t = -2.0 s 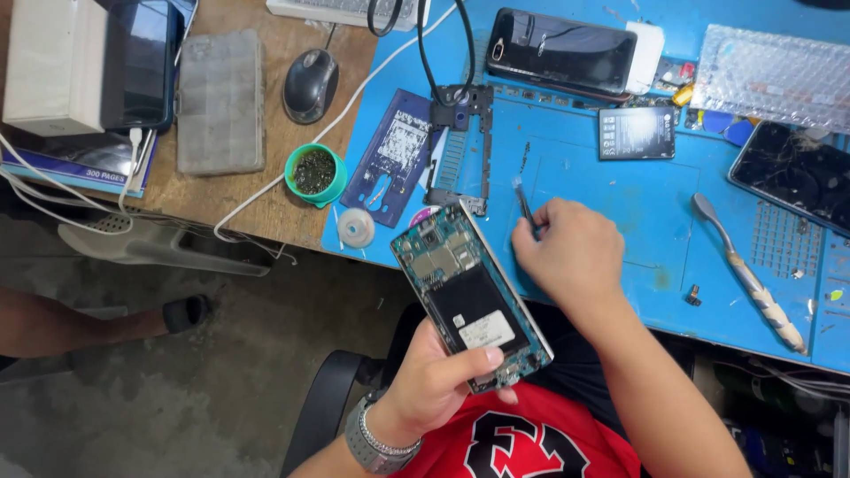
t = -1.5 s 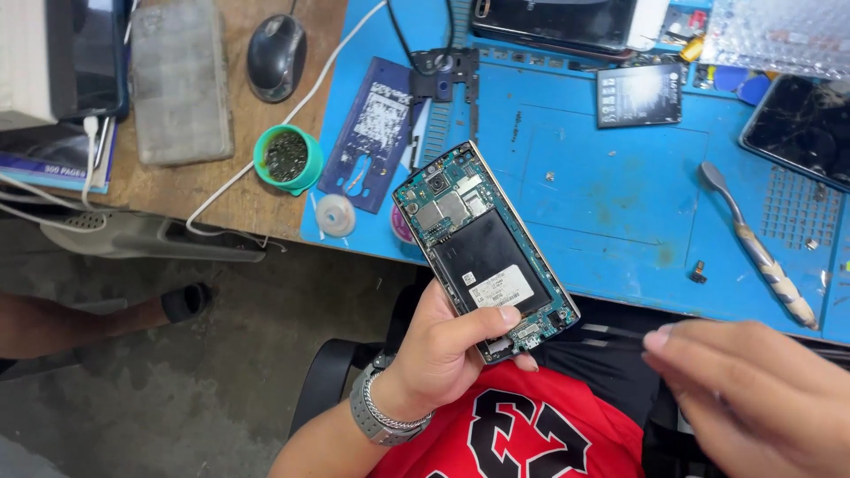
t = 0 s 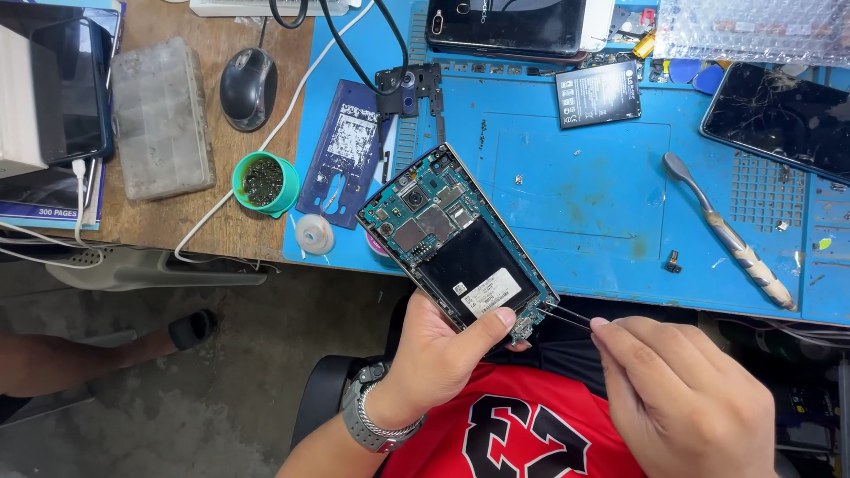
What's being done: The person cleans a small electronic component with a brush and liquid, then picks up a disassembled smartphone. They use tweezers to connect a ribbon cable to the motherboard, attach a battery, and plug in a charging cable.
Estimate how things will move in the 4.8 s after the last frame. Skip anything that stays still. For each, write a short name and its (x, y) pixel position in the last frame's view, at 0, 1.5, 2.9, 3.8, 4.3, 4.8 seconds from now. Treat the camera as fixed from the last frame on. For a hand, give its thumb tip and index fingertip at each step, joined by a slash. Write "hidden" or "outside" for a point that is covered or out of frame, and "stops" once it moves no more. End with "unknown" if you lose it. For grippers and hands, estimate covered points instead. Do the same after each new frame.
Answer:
disassembled smartphone with exposed motherboard: (458, 246) (470, 243) (480, 246) (498, 249) (510, 256) (520, 263)
black tweezers: (586, 321) (619, 331) (632, 318) (624, 305) (628, 317) (636, 324)
left hand: (512, 310)/(513, 271) (507, 301)/(511, 250) (506, 302)/(515, 259) (525, 310)/(520, 251) (529, 315)/(530, 252) (531, 322)/(533, 261)
right hand: (600, 336)/(597, 328) (623, 343)/(628, 340) (663, 365)/(639, 323) (633, 320)/(632, 305) (656, 323)/(638, 324) (663, 327)/(644, 327)

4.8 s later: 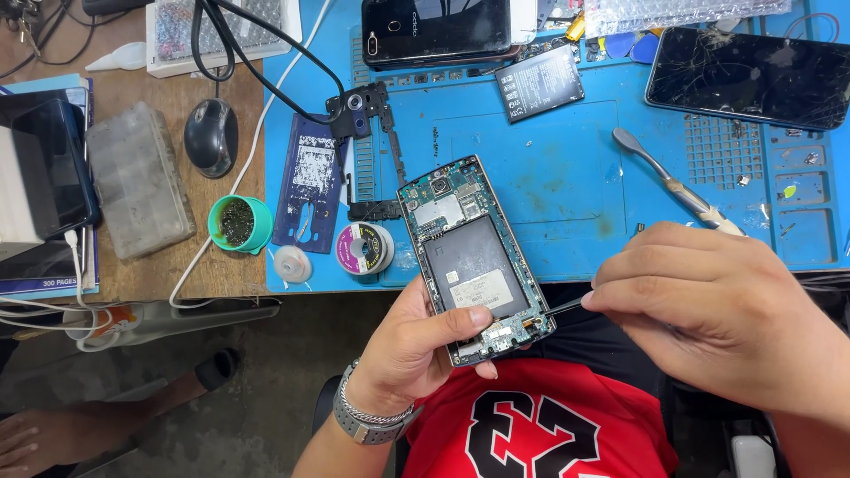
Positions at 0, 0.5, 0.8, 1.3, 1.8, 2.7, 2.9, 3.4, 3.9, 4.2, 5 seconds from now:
disassembled smartphone with exposed motherboard: (475, 260) (481, 262) (476, 259) (477, 259) (485, 259) (494, 248) (492, 249) (499, 251) (507, 263) (522, 299) (535, 350)
black tweezers: (574, 304) (580, 304) (642, 291) (588, 337) (599, 328) (605, 336) (599, 340) (601, 338) (602, 326) (607, 334) (626, 360)
left hand: (488, 316)/(493, 255) (496, 319)/(499, 256) (496, 326)/(495, 252) (513, 343)/(518, 296) (524, 358)/(530, 298) (528, 329)/(509, 267) (526, 327)/(506, 268) (525, 327)/(506, 262) (531, 334)/(504, 268) (524, 345)/(526, 305) (532, 368)/(517, 338)
right hand: (606, 303)/(588, 305) (612, 304)/(597, 302) (654, 303)/(650, 280) (551, 355)/(553, 356) (560, 349)/(572, 355) (544, 343)/(555, 342) (539, 345)/(553, 351) (545, 346)/(556, 349) (560, 338)/(557, 338) (561, 343)/(546, 327) (571, 363)/(560, 349)

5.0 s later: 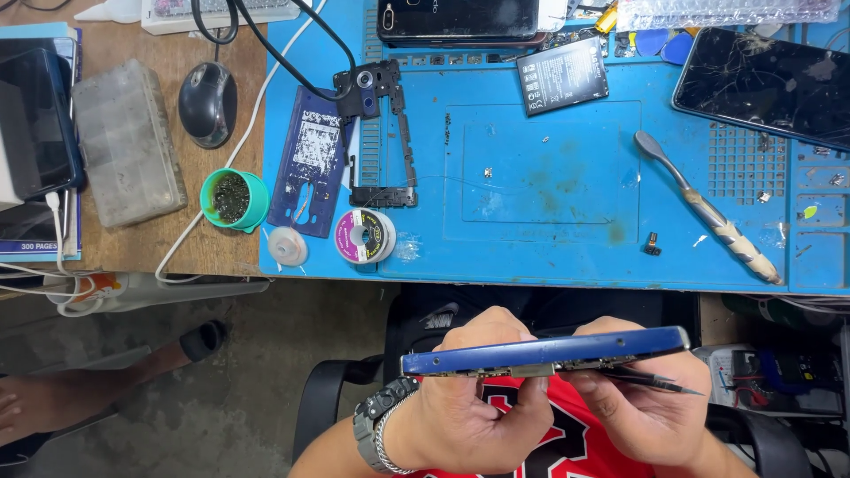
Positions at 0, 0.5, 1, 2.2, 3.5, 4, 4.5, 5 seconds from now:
disassembled smartphone with exposed motherboard: (545, 360) (534, 297) (521, 263) (534, 277) (536, 356) (533, 355) stops
black tweezers: (643, 380) (626, 339) (596, 324) (679, 213) (675, 220) stops
small black camera module with flex connector: (652, 244) (652, 244) (652, 244) (652, 244) (585, 327) (575, 327) (571, 322) (563, 323)
left hand: (543, 380)/(532, 350) (536, 347)/(533, 302) (530, 334)/(521, 267) (471, 261)/(457, 229) (562, 325)/(543, 294) (571, 339)/(551, 298) (570, 333)/(542, 305) (562, 331)/(529, 318)
right hand: (579, 374)/(568, 358) (564, 349)/(555, 347) (554, 343)/(561, 354) (695, 235)/(692, 196) (604, 327)/(591, 328) (600, 332)/(592, 337) (595, 329)/(596, 302) (580, 334)/(574, 313)

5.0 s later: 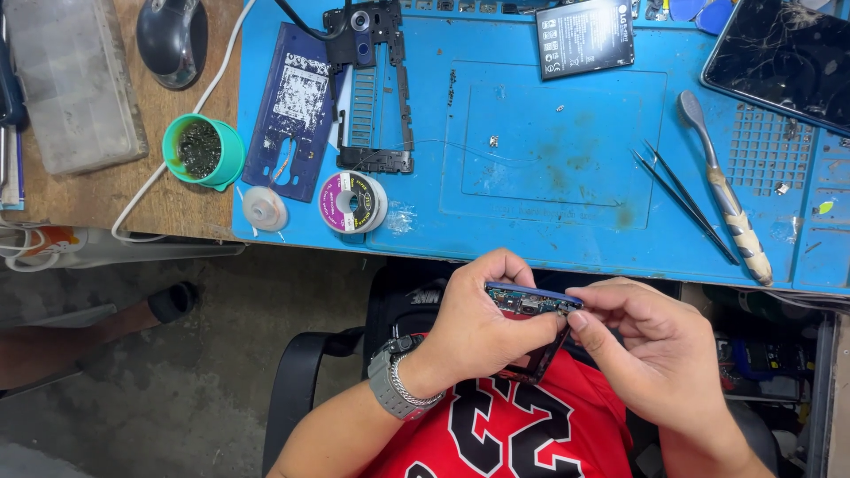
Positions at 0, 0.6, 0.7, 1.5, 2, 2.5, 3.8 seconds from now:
disassembled smartphone with exposed motherboard: (526, 333) (528, 337) (524, 338) (517, 341) (517, 341) (509, 351) (515, 359)
left hand: (560, 316)/(525, 301) (564, 319)/(542, 300) (565, 316)/(539, 297) (553, 322)/(532, 303) (553, 309)/(532, 299) (547, 315)/(531, 298) (551, 337)/(534, 309)
right hand: (576, 320)/(571, 297) (578, 305)/(573, 303) (576, 302)/(570, 299) (578, 318)/(571, 305) (573, 310)/(568, 301) (575, 310)/(566, 305) (565, 316)/(559, 305)

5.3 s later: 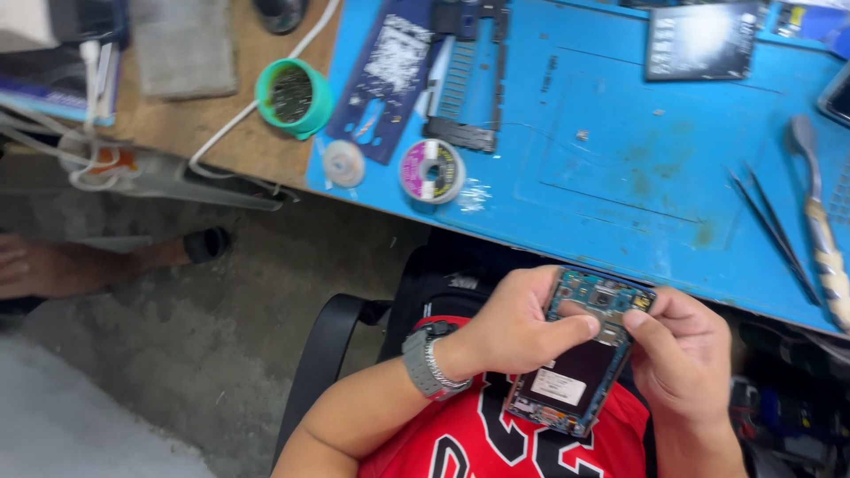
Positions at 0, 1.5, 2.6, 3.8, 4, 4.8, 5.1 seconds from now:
disassembled smartphone with exposed motherboard: (579, 352) (642, 306) (611, 336) (601, 336) (604, 339) (607, 337) (611, 336)
left hand: (591, 319)/(567, 320) (369, 188)/(376, 169) (349, 193)/(323, 174) (365, 223)/(332, 200) (372, 224)/(338, 200) (371, 220)/(331, 195) (369, 222)/(342, 196)
right hand: (631, 312)/(640, 332) (658, 315)/(651, 295) (627, 339)/(626, 333) (627, 332)/(614, 320) (630, 334)/(617, 323) (633, 331)/(621, 321) (638, 328)/(625, 317)

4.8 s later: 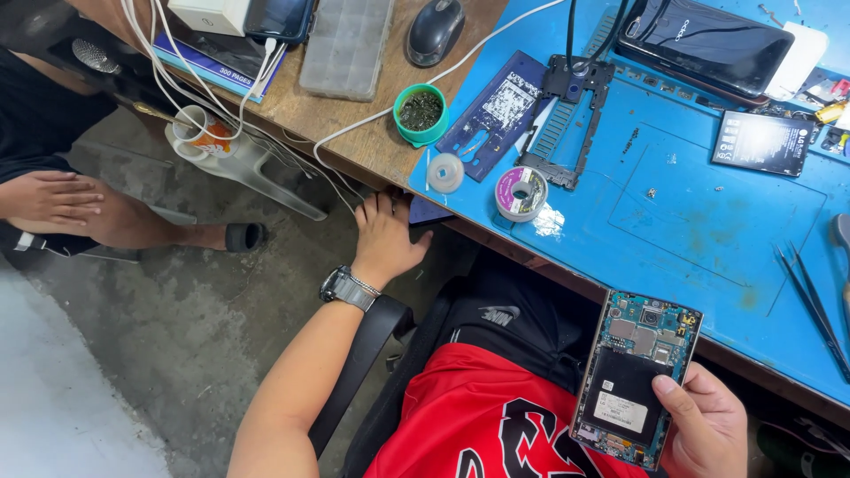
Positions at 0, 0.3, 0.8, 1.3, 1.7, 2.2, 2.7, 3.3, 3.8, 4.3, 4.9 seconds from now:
disassembled smartphone with exposed motherboard: (636, 378) (640, 378) (639, 377) (637, 378) (640, 376) (643, 377) (645, 377) (648, 377) (643, 395) (650, 410) (638, 401)
left hand: (429, 235)/(400, 206) (428, 237)/(410, 209) (432, 239)/(419, 223) (437, 237)/(415, 214) (435, 235)/(410, 210) (436, 236)/(416, 214) (435, 239)/(421, 219) (465, 271)/(444, 268) (641, 380)/(652, 362) (650, 394)/(665, 376) (646, 381)/(661, 366)
right hand: (664, 375)/(651, 368) (668, 373)/(655, 364) (667, 373)/(654, 363) (663, 374)/(651, 366) (665, 371)/(653, 363) (669, 373)/(656, 361) (671, 373)/(660, 364) (675, 375)/(666, 375) (673, 398)/(659, 382) (686, 392)/(673, 364) (668, 388)/(653, 359)

